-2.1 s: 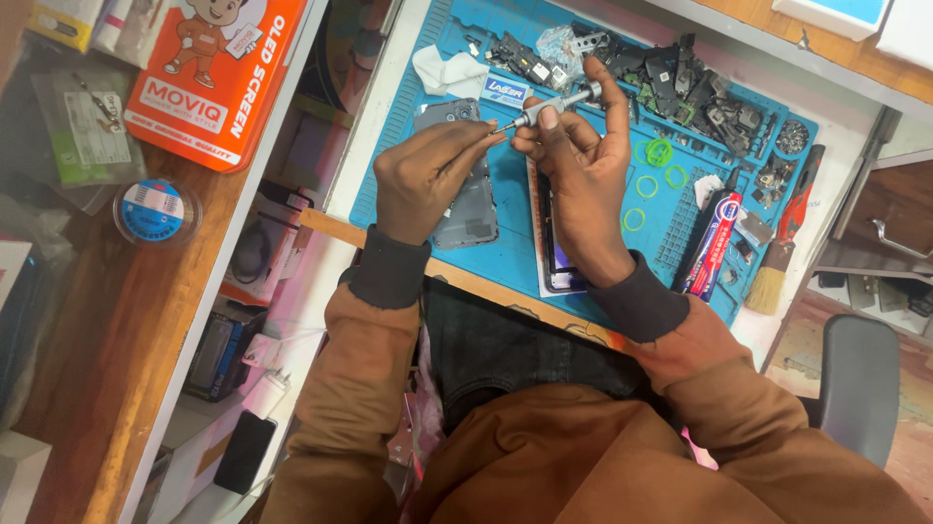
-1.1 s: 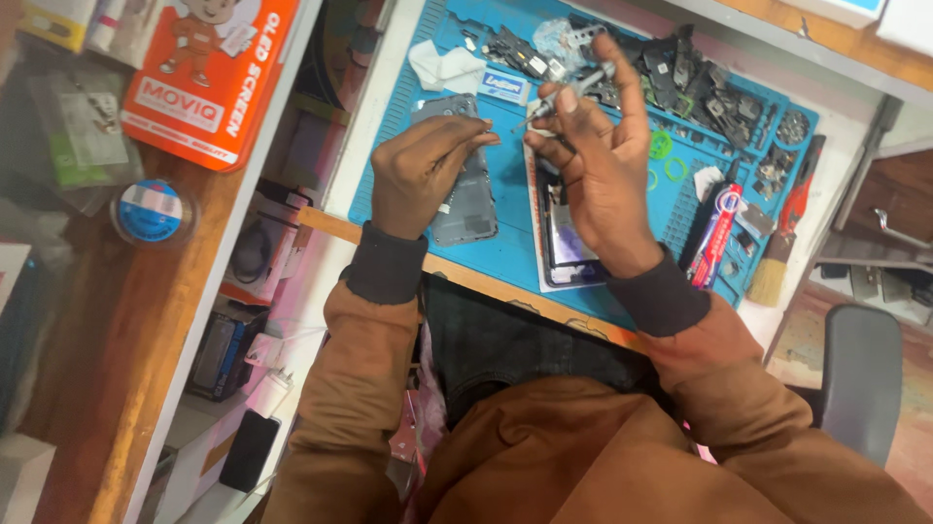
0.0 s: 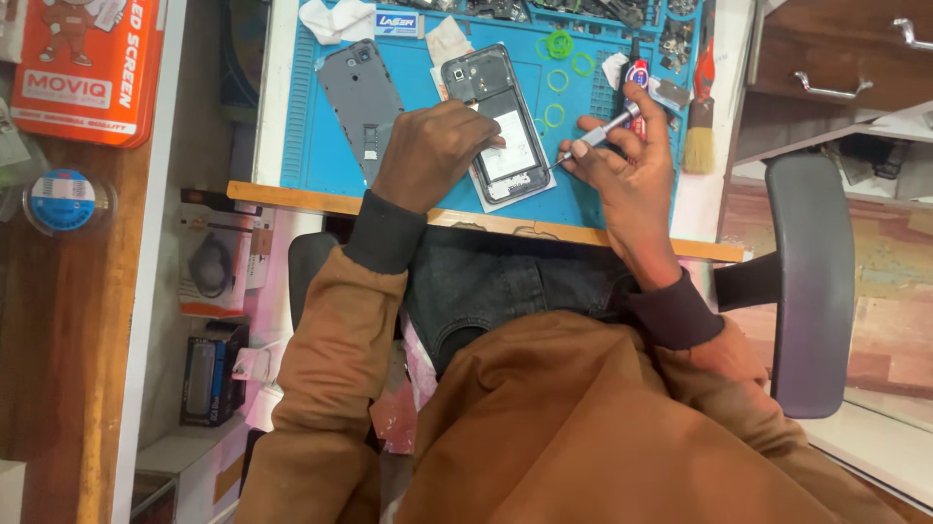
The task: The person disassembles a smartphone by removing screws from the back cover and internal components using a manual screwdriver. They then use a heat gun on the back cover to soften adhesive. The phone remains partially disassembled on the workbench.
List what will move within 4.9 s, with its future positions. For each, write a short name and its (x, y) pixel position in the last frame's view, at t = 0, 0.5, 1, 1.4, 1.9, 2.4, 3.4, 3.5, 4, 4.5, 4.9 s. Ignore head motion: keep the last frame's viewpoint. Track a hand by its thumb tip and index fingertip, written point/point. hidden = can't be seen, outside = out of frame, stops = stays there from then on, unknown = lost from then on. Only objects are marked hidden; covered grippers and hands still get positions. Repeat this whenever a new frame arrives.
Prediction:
silver precision screwdriver: (599, 134) (596, 137) (591, 138) (592, 136) (595, 136) (597, 138) (587, 138) (578, 143) (565, 152) stops
left hand: (499, 140)/(489, 137) (493, 136)/(488, 136) (497, 138)/(489, 137) (496, 137)/(488, 136) (517, 173)/(507, 165) (518, 178)/(508, 170) (515, 166)/(500, 164) stops
right hand: (580, 148)/(630, 85) (589, 148)/(627, 89) (584, 150)/(625, 87) (582, 146)/(628, 86) (571, 152)/(634, 82) (570, 154)/(637, 90) (569, 160)/(625, 90) (561, 163)/(601, 91) (583, 169)/(563, 124) (565, 165)/(573, 121) (575, 160)/(561, 113)

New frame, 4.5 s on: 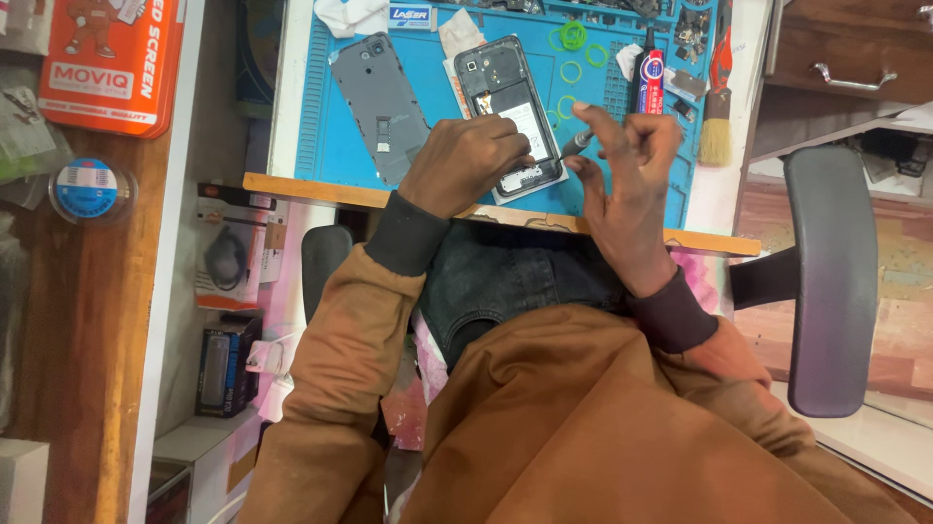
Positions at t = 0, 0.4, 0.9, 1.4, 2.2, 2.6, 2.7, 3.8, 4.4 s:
silver precision screwdriver: (579, 143) (578, 140) (578, 144) (572, 144) (568, 145) (610, 128) (604, 127) stops
left hand: (530, 157)/(517, 155) (530, 158)/(516, 153) (530, 160)/(518, 153) (530, 160)/(520, 152) (533, 160)/(520, 151) (539, 165)/(520, 157) (540, 166)/(522, 156) (542, 166)/(536, 156) (540, 165)/(535, 157)
right hand: (579, 156)/(586, 110) (589, 151)/(574, 102) (566, 160)/(579, 112) (554, 155)/(570, 100) (586, 158)/(567, 110) (584, 137)/(663, 82) (580, 140)/(658, 84) stops

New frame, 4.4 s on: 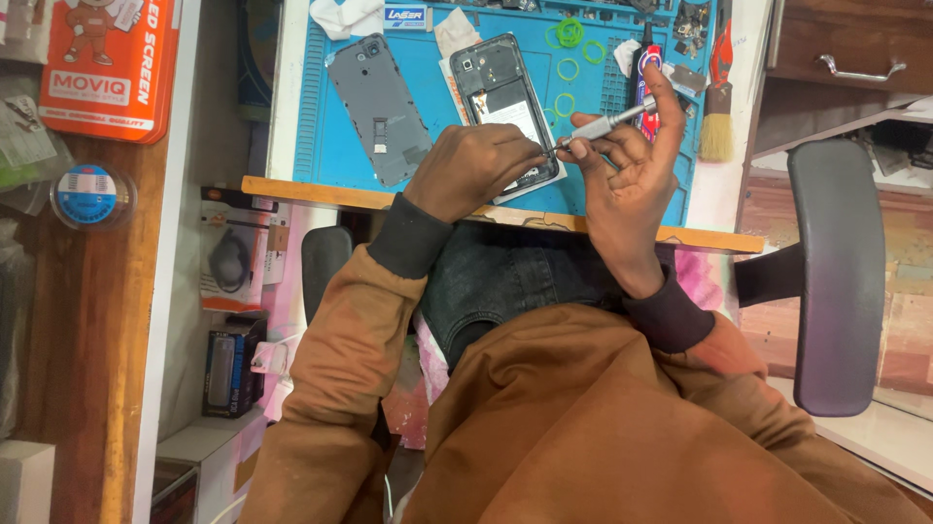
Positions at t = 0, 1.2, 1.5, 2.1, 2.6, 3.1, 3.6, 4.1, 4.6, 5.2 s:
silver precision screwdriver: (601, 127) (606, 144) (603, 145) (573, 157) (573, 155) (574, 159) (575, 155) (558, 157) stops
left hand: (540, 164)/(535, 156) (531, 154)/(523, 147) (532, 154)/(522, 147) (532, 154)/(520, 149) (533, 155)/(516, 150) (534, 151)/(518, 146) stops
right hand: (574, 143)/(652, 85) (596, 153)/(646, 98) (593, 156)/(640, 100) (593, 164)/(570, 119) (599, 171)/(570, 127) (579, 164)/(576, 120) (576, 167)/(574, 128) (574, 168)/(546, 125) (575, 156)/(545, 116) (584, 162)/(553, 121)

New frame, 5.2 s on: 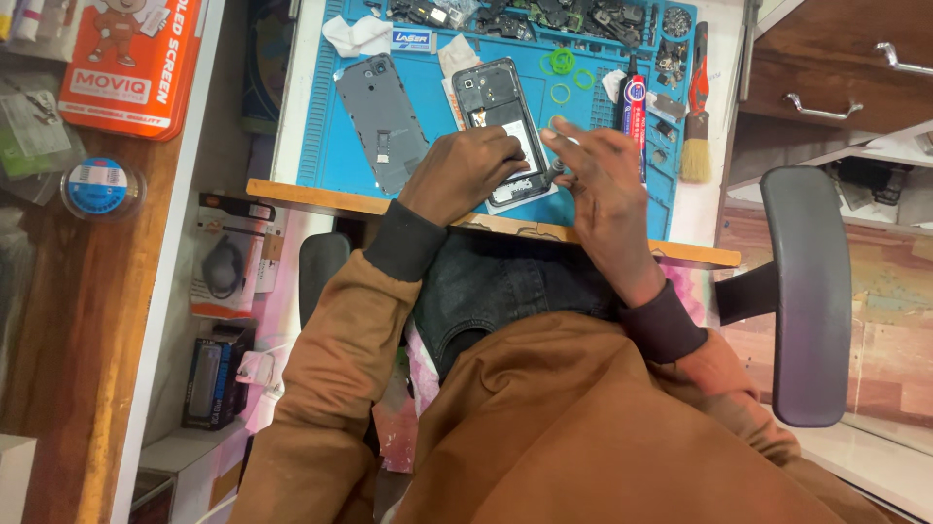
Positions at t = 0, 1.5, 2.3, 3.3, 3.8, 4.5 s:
silver precision screwdriver: (554, 169) (599, 144) (593, 147) (595, 148) (580, 155) (573, 155)
left hand: (526, 165)/(515, 158) (537, 182)/(531, 173) (537, 181)/(531, 170) (535, 181)/(527, 173) (513, 158)/(506, 152) (510, 183)/(510, 178)
right hand: (576, 175)/(549, 135) (579, 153)/(649, 103) (577, 157)/(643, 107) (579, 156)/(646, 108) (566, 162)/(614, 105) (559, 167)/(600, 103)

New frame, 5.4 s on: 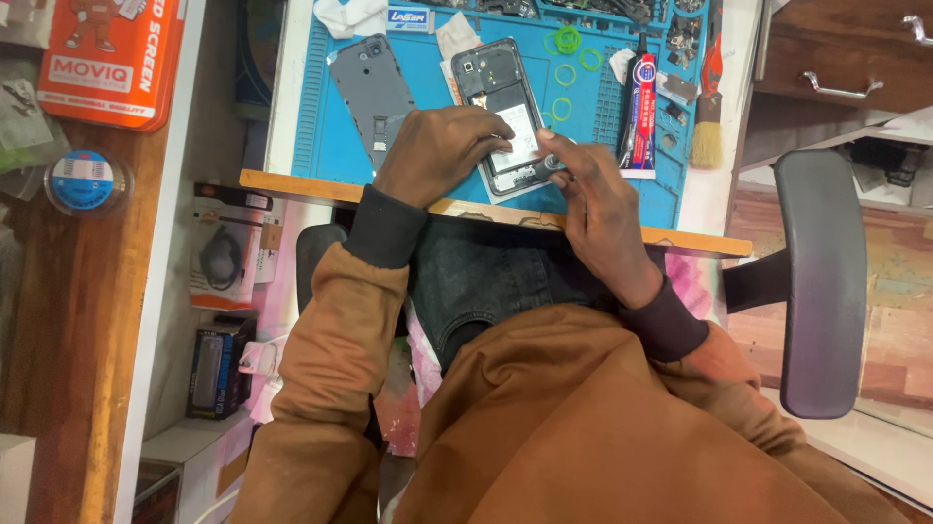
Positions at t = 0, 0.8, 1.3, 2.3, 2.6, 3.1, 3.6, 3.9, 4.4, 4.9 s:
silver precision screwdriver: (550, 163) (549, 161) (545, 165) (532, 162) (544, 157) (586, 127) (577, 132) (578, 132) (576, 134) (561, 143)
left hand: (509, 144)/(504, 136) (507, 143)/(504, 136) (499, 138)/(500, 143) (509, 172)/(509, 163) (502, 167)/(526, 145) (518, 166)/(519, 158) (519, 167)/(518, 157) (516, 166)/(518, 158) (516, 166)/(518, 157) (498, 150)/(499, 143)
right hand: (563, 171)/(543, 128) (552, 173)/(553, 123) (571, 179)/(539, 142) (567, 171)/(530, 131) (563, 163)/(539, 119) (584, 134)/(640, 72) (564, 146)/(627, 86) (566, 147)/(628, 87) (563, 149)/(626, 90) (555, 151)/(597, 87)

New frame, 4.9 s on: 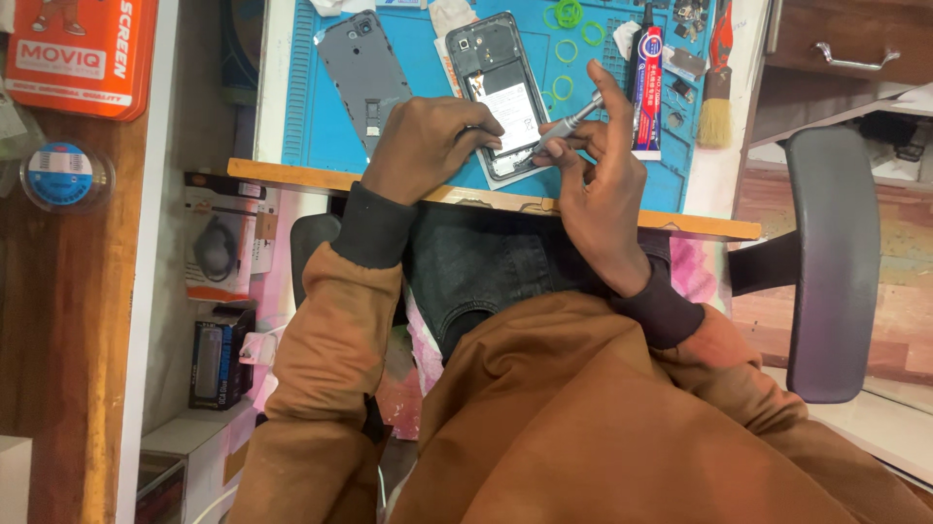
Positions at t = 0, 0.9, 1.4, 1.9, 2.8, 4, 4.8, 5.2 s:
silver precision screwdriver: (560, 128) (555, 129) (521, 154) (521, 153) (525, 152) (583, 113) (570, 119) (570, 118)
left hand: (494, 136)/(495, 129) (497, 138)/(491, 131) (490, 137)/(488, 127) (492, 137)/(487, 130) (493, 136)/(489, 130) (509, 153)/(502, 142) (521, 167)/(507, 150) (518, 164)/(505, 148)
right hand: (554, 136)/(599, 68) (555, 141)/(584, 71) (543, 167)/(503, 126) (535, 159)/(515, 124) (545, 154)/(515, 122) (587, 110)/(636, 47) (567, 123)/(617, 55) (567, 125)/(618, 54)

